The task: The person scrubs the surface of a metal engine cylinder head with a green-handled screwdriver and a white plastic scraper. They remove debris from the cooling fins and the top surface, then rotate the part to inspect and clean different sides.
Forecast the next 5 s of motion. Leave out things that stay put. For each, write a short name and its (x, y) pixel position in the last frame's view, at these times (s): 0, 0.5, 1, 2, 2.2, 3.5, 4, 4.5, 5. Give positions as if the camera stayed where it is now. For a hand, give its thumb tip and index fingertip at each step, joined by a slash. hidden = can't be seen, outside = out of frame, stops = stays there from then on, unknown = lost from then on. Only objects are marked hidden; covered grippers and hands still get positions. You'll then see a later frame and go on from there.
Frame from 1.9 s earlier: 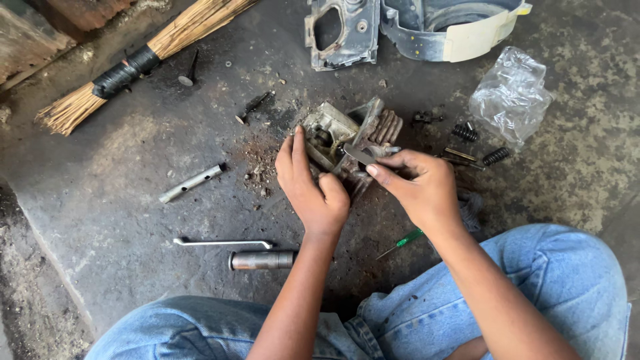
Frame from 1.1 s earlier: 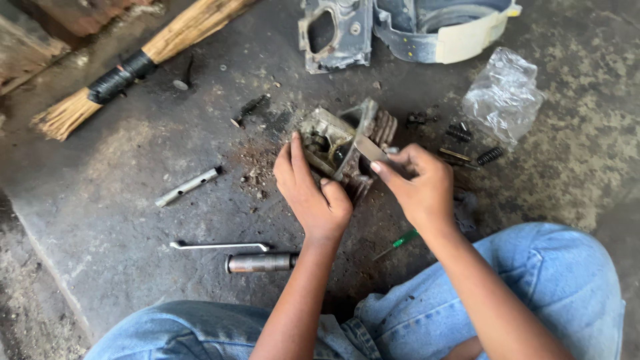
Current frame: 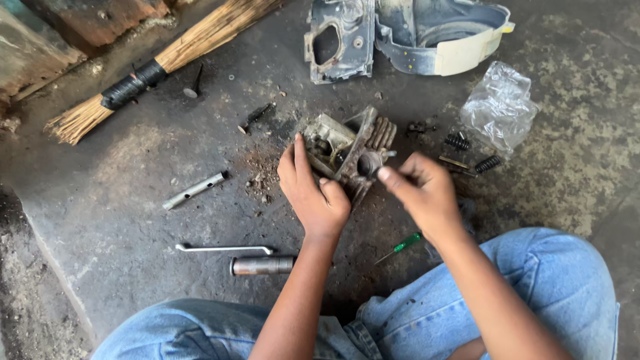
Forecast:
metal engine cylinder head: (347, 153) (338, 153) (332, 156) (345, 158) (345, 158) (352, 162) (356, 169) (363, 171) (363, 176)
flat scraper blade: (392, 171) (405, 165) (413, 155) (402, 158) (415, 176) (431, 168) (410, 192) (413, 204) (400, 202)
left hand: (328, 180)/(295, 135) (302, 172)/(289, 134) (282, 166)/(291, 129) (339, 147)/(307, 123) (338, 145)/(305, 122) (336, 152)/(316, 122) (339, 158)/(325, 127) (349, 161)/(338, 128) (349, 152)/(335, 134)
right hand: (382, 176)/(399, 188) (404, 171)/(418, 171) (421, 142)/(399, 138) (409, 161)/(407, 163) (423, 180)/(424, 179) (433, 174)/(447, 177) (415, 196)/(433, 196) (423, 209)/(442, 206) (397, 215)/(419, 222)

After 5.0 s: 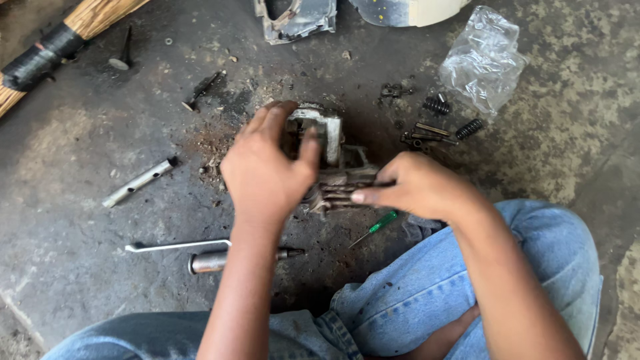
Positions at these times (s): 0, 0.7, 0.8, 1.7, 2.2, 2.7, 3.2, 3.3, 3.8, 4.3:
flat scraper blade: (372, 185) (382, 185) (382, 184) (378, 184) (376, 172) (375, 165) (374, 170) (398, 163) (369, 165) (374, 167)
left hand: (308, 133)/(291, 110) (306, 132)/(293, 104) (305, 132)/(293, 103) (312, 139)/(294, 106) (304, 127)/(292, 104) (290, 112)/(281, 102) (299, 125)/(287, 106) (299, 127)/(288, 106) (303, 121)/(288, 103) (301, 120)/(284, 99)
right hand: (368, 200)/(394, 205) (393, 192)/(418, 193) (391, 189)/(414, 188) (384, 187)/(413, 181) (366, 182)/(387, 174) (376, 171)/(396, 163) (374, 176)/(392, 170) (394, 169)/(412, 162) (375, 171)/(396, 163) (370, 170)/(393, 163)

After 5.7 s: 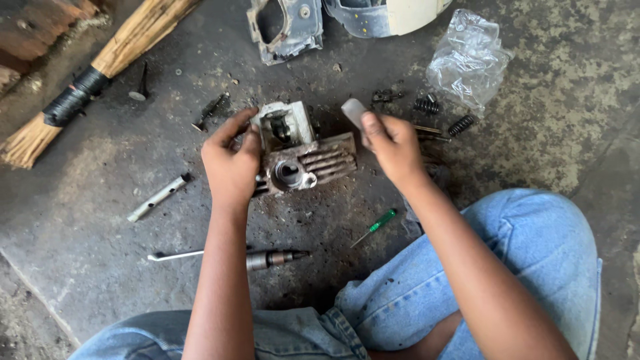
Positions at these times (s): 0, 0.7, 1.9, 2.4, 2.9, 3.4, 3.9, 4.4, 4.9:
metal engine cylinder head: (297, 150) (294, 151) (289, 141) (289, 141) (290, 142) (295, 148) (315, 166) (320, 157) (318, 155)
flat scraper blade: (357, 114) (383, 118) (363, 161) stops
green-handled screwdriver: (375, 227) (375, 227) (375, 227) (382, 153) (383, 133) (382, 144) (378, 142) (401, 137) (352, 163)
left hand: (252, 132)/(252, 112) (241, 132)/(245, 118) (233, 127)/(235, 116) (234, 128)/(239, 117) (236, 126)/(239, 116) (246, 132)/(247, 115) (256, 139)/(261, 118) (253, 145)/(255, 126) (256, 138)/(260, 122)
right hand: (367, 118)/(366, 141) (389, 122)/(380, 147) (382, 217)/(374, 197) (403, 157)/(397, 146) (404, 134)/(396, 125) (405, 139)/(390, 136) (382, 141)/(382, 131) (420, 106)/(408, 124) (354, 166)/(357, 158)

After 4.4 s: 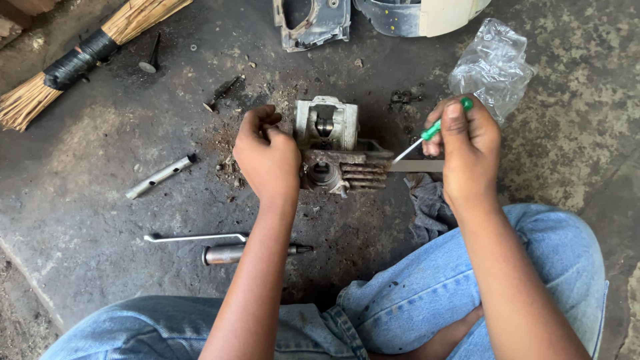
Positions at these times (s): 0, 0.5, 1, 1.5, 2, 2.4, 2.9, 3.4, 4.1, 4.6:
metal engine cylinder head: (335, 148) (333, 146) (334, 130) (334, 129) (330, 127) (331, 128) (332, 125) (331, 128) (328, 124) (304, 119)
green-handled screwdriver: (428, 134) (378, 156) (387, 136) (394, 134) (386, 137) (424, 124) (413, 133) (401, 142) (394, 140) (415, 116)
left hand: (268, 129)/(271, 109) (271, 122)/(276, 106) (287, 119)/(290, 97) (284, 122)/(286, 100) (280, 118)/(284, 98) (280, 118)/(284, 102) (281, 117)/(285, 103) (280, 115)/(284, 105) (280, 118)/(284, 106) (245, 114)/(256, 112)
right hand: (449, 105)/(434, 122) (378, 159)/(380, 152) (395, 132)/(390, 131) (406, 124)/(406, 131) (402, 127)/(402, 131) (445, 111)/(439, 115) (412, 140)/(409, 146) (421, 126)/(419, 133) (408, 125)/(399, 134) (445, 103)/(435, 112)

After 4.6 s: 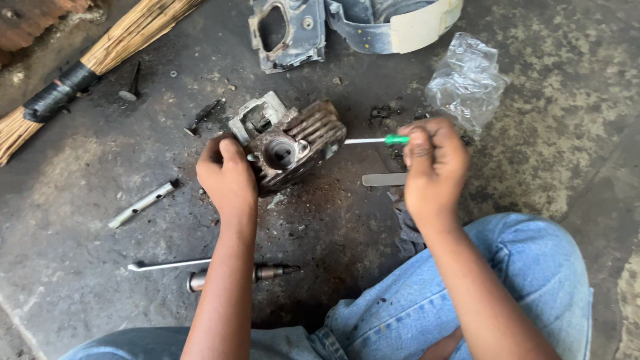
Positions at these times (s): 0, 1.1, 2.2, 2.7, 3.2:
metal engine cylinder head: (285, 143) (296, 145) (311, 154) (308, 145) (311, 140)
green-handled screwdriver: (390, 139) (370, 154) (361, 178) hidden hidden
left hand: (226, 143)/(237, 139) (243, 145)/(246, 126) (262, 147)/(266, 123) (257, 129)/(262, 124) (265, 90)/(267, 96)
right hand: (417, 126)/(409, 135) (388, 139)/(380, 147) (373, 166)/(370, 169) (349, 157)/(363, 163) (336, 99)/(364, 108)

